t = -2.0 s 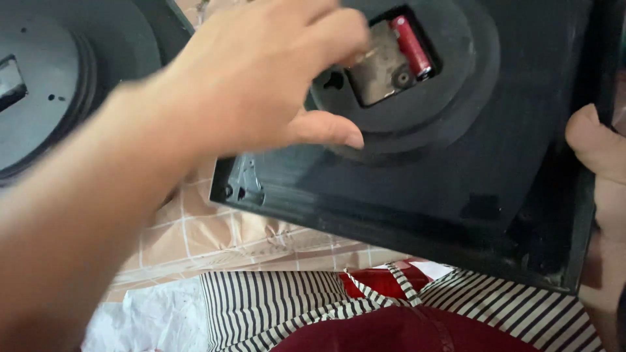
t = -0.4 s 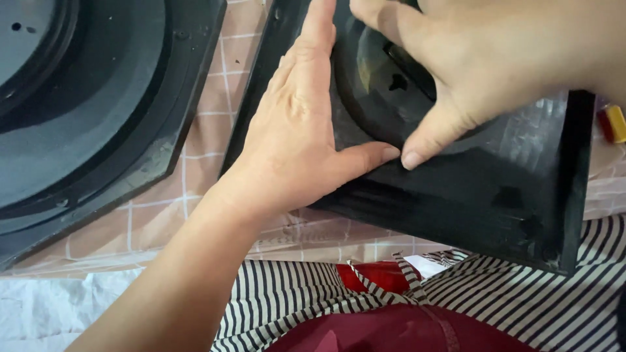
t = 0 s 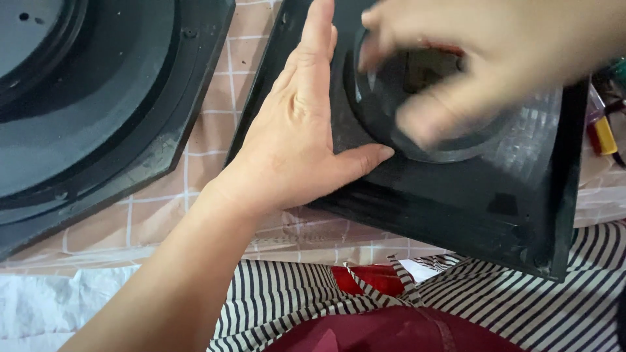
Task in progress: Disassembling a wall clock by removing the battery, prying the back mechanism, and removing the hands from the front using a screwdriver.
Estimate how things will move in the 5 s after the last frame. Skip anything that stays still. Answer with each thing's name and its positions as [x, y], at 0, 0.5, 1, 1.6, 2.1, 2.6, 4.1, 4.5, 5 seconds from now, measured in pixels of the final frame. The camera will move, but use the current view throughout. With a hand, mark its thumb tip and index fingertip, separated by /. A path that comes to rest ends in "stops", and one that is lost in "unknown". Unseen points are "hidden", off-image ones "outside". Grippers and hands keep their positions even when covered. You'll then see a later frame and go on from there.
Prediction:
square black wall clock: [421, 108] [429, 98] [438, 101] [439, 97] [435, 99] [444, 107] [458, 91] [462, 88] [449, 94]
left hand: [383, 155]/[316, 6] [387, 170]/[326, 5] [393, 200]/[327, 6] [394, 196]/[328, 6] [392, 201]/[335, 6] [393, 198]/[332, 6] [429, 54]/outside [423, 43]/outside [416, 1]/outside
right hand: [419, 138]/[373, 63] [388, 158]/[344, 41] [346, 109]/outside [403, 182]/[418, 177] [401, 155]/[369, 19] [348, 139]/[344, 40] [484, 198]/[518, 113] [484, 192]/[529, 99] [473, 144]/[541, 72]

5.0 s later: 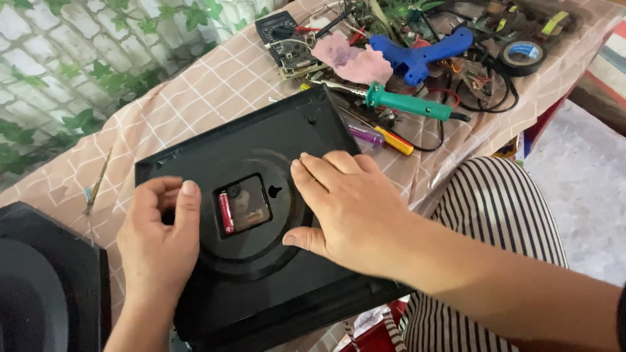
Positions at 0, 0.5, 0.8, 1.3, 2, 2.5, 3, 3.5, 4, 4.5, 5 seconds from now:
left hand: [192, 187]/[182, 185] [212, 187]/[204, 170] [194, 180]/[189, 184] [195, 186]/[192, 179] [190, 186]/[189, 177] [207, 191]/[189, 161] [182, 179]/[180, 185] [192, 184]/[187, 190] [202, 189]/[191, 174] [185, 187]/[177, 178] [204, 193]/[192, 192]
right hand: [286, 239]/[294, 167] [295, 252]/[299, 195] [305, 228]/[299, 176] [280, 267]/[288, 180] [281, 275]/[277, 167] [288, 268]/[283, 184] [289, 244]/[274, 156] [292, 257]/[267, 163] [283, 267]/[276, 178] [280, 251]/[266, 157] [297, 248]/[268, 157]

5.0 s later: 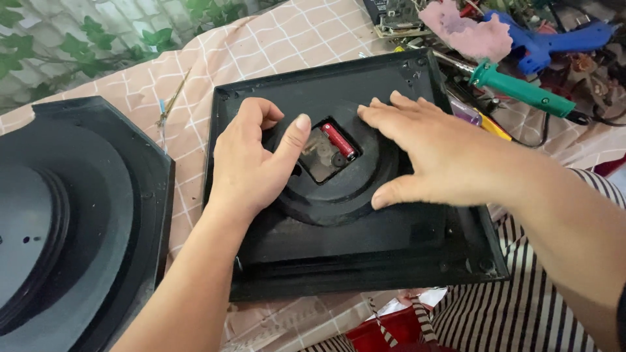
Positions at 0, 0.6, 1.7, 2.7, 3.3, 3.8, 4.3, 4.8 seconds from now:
red AA battery: [338, 140] [338, 140] [338, 140] [338, 140] [338, 140] [301, 147] stops
left hand: [303, 121]/[280, 122] [298, 118]/[283, 115] [279, 112]/[281, 105] [275, 109]/[282, 117] [260, 101]/[257, 136] [261, 113]/[267, 105] [260, 117]/[269, 108] [276, 131]/[287, 111]
right hand: [372, 206]/[362, 107] [353, 221]/[360, 113] [364, 227]/[388, 94] [374, 219]/[379, 98] [392, 202]/[377, 104] [307, 145]/[328, 137] [305, 152]/[332, 139] [310, 155]/[332, 154]

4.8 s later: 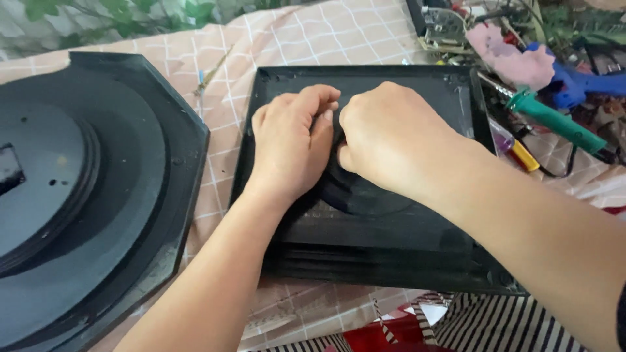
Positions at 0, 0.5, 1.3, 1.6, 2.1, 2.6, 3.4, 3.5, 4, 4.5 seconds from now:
red AA battery: [350, 137] [353, 137] [357, 131] [356, 131] [353, 132] [351, 133] [351, 132] [350, 133] [349, 123] [349, 135]
left hand: [325, 116]/[338, 98] [338, 143]/[339, 141] [362, 113]/[355, 115] [376, 100]/[362, 111] [380, 80]/[363, 116] [342, 142]/[319, 146] [324, 143]/[307, 145] [322, 142]/[309, 146] [329, 125]/[306, 137] [332, 151]/[340, 147]
right hand: [351, 145]/[371, 148] [379, 150]/[371, 126] [392, 153]/[389, 125] [392, 153]/[388, 124] [392, 153]/[389, 126] [387, 153]/[384, 126] [389, 154]/[385, 128] [389, 154]/[385, 129] [388, 154]/[384, 133] [387, 154]/[381, 125]

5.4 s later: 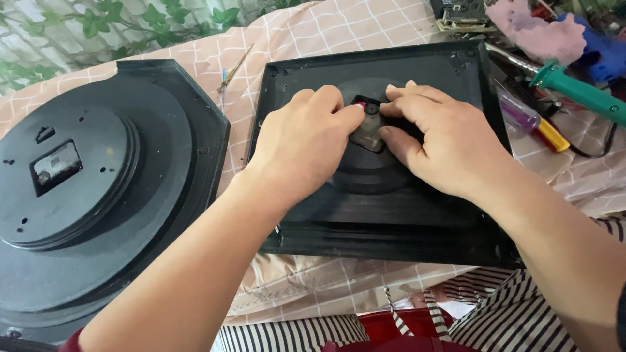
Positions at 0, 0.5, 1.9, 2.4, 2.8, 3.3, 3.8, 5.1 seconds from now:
red AA battery: [359, 107] [338, 80] [499, 93] [499, 93] [499, 93] hidden hidden hidden
left hand: [336, 131]/[338, 129] [320, 92]/[327, 83] [288, 130]/[302, 137] [295, 134]/[304, 143] [311, 130]/[314, 127] [298, 110]/[297, 97] [297, 109]/[288, 96] [289, 113]/[298, 100]

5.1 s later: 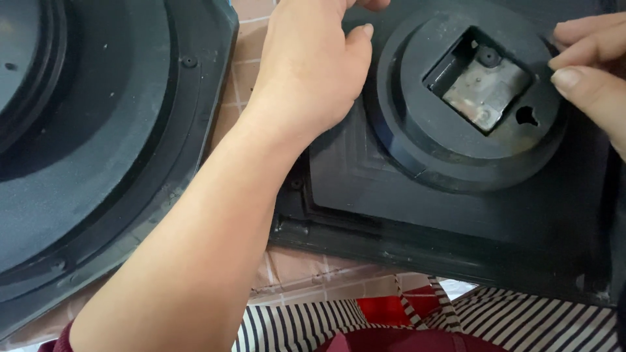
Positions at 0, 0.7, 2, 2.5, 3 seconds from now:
left hand: [357, 29]/[381, 7] [361, 28]/[380, 9] [451, 119]/[462, 80] [449, 138]/[435, 105] [442, 106]/[426, 78]
right hand: [562, 78]/[560, 62] [543, 80]/[513, 43] unknown

